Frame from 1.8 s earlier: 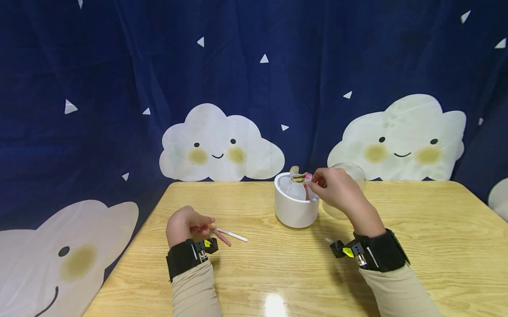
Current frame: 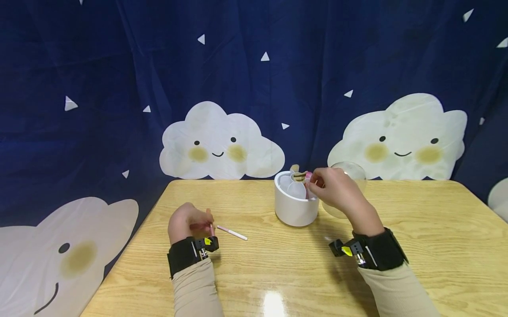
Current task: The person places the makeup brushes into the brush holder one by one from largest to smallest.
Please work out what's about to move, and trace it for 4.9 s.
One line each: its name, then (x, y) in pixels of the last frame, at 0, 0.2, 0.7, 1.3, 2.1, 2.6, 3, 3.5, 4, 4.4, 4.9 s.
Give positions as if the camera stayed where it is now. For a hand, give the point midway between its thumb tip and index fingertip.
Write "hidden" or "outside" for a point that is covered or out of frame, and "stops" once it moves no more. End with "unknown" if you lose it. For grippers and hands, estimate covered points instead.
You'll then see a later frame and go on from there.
pink makeup brush with orange bristles: (211, 225) (212, 220) (231, 198) (276, 190) (293, 192) (304, 185) (319, 178) stops
left hand: (214, 223) (214, 217) (233, 194) (277, 186) (292, 185) (287, 179) (288, 183) (299, 188) stops
right hand: (312, 187) (312, 186) (311, 186) (300, 190) (295, 190) (305, 183) (320, 176) stops

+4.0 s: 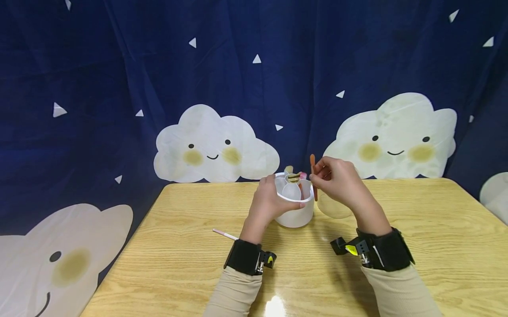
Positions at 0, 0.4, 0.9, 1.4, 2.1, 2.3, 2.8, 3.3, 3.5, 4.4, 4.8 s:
pink makeup brush with orange bristles: (314, 178) (315, 178) (313, 178) (310, 179) (306, 184) (305, 185) stops
right hand: (316, 176) (316, 177) (315, 177) (312, 177) (307, 181) (307, 184) (306, 188) (306, 189) (306, 190) (306, 194) (306, 194)

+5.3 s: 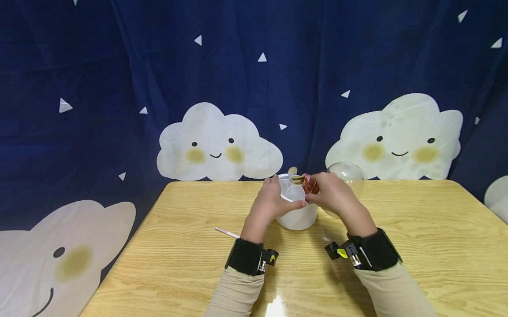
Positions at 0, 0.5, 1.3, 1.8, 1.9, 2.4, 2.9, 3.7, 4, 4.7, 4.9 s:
thin white makeup brush: (230, 234) (230, 234) (230, 234) (230, 234) (230, 234) (230, 234) (230, 234) (230, 233) (230, 225) (238, 198) (244, 191)
left hand: (293, 190) (293, 190) (291, 190) (289, 193) (289, 193) (252, 211) (229, 225) (230, 229) (230, 220) (242, 193) (248, 186)

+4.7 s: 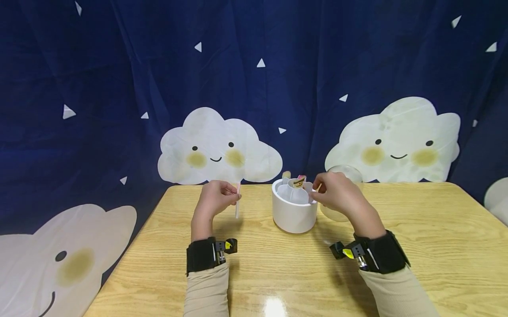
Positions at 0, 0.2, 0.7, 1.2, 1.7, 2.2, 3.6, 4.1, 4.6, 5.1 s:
thin white makeup brush: (237, 201) (243, 193) (263, 185) (283, 185) (292, 190) (303, 185) (309, 187) stops
left hand: (241, 196) (247, 189) (266, 181) (286, 184) (293, 188) (276, 181) (284, 190) (286, 193) stops
right hand: (315, 194) (316, 193) (310, 188) (288, 183) (294, 181) (305, 176) (311, 179) stops

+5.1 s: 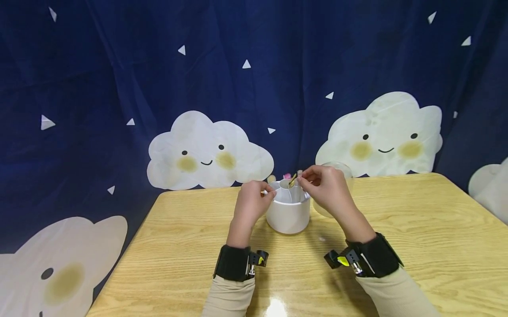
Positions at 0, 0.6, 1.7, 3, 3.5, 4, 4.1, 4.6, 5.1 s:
left hand: (276, 193) (279, 197) (280, 198) (278, 197) (271, 193) (265, 189) (264, 188) (270, 188) (274, 195)
right hand: (303, 180) (302, 183) (301, 192) (305, 190) (309, 183) (307, 188) (307, 188) (300, 193) (307, 184)

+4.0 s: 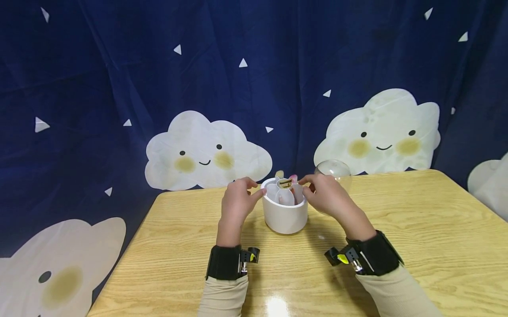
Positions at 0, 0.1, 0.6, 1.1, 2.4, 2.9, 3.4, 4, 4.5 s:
left hand: (263, 188) (262, 188) (268, 187) (272, 194) (271, 196) (282, 209) (294, 208) (270, 193) (282, 200)

